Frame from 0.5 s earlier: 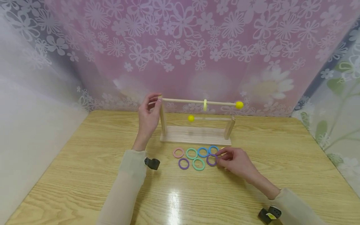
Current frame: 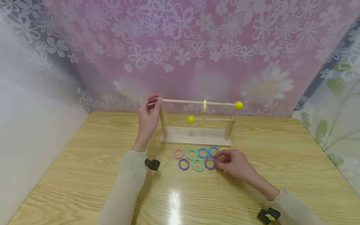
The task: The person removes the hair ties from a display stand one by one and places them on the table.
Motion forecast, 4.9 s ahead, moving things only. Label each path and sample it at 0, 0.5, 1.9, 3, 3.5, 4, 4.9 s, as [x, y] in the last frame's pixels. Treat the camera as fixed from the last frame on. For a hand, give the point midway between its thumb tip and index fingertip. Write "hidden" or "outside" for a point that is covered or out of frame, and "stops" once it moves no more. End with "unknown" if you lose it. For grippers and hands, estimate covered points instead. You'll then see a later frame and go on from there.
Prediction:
right hand: [217, 160] [218, 160] [221, 137] [216, 120] [212, 116] [210, 113] [207, 110]

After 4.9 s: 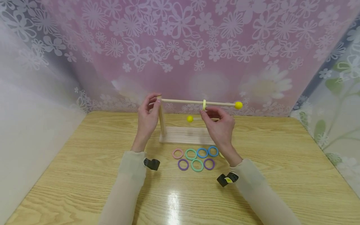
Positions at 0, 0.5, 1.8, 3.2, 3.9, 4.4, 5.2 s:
yellow hair tie: [204, 106] [205, 105] [216, 105] [232, 106] [238, 106] [241, 106] [248, 113]
right hand: [206, 111] [208, 110] [220, 107] [238, 108] [246, 108] [249, 107] [257, 114]

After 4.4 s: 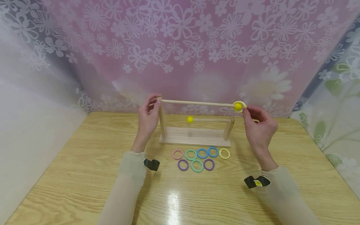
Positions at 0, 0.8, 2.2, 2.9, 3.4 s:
yellow hair tie: [240, 107] [247, 114] [231, 145] [223, 160] [221, 164]
right hand: [248, 107] [256, 115] [240, 145] [230, 158] [228, 162]

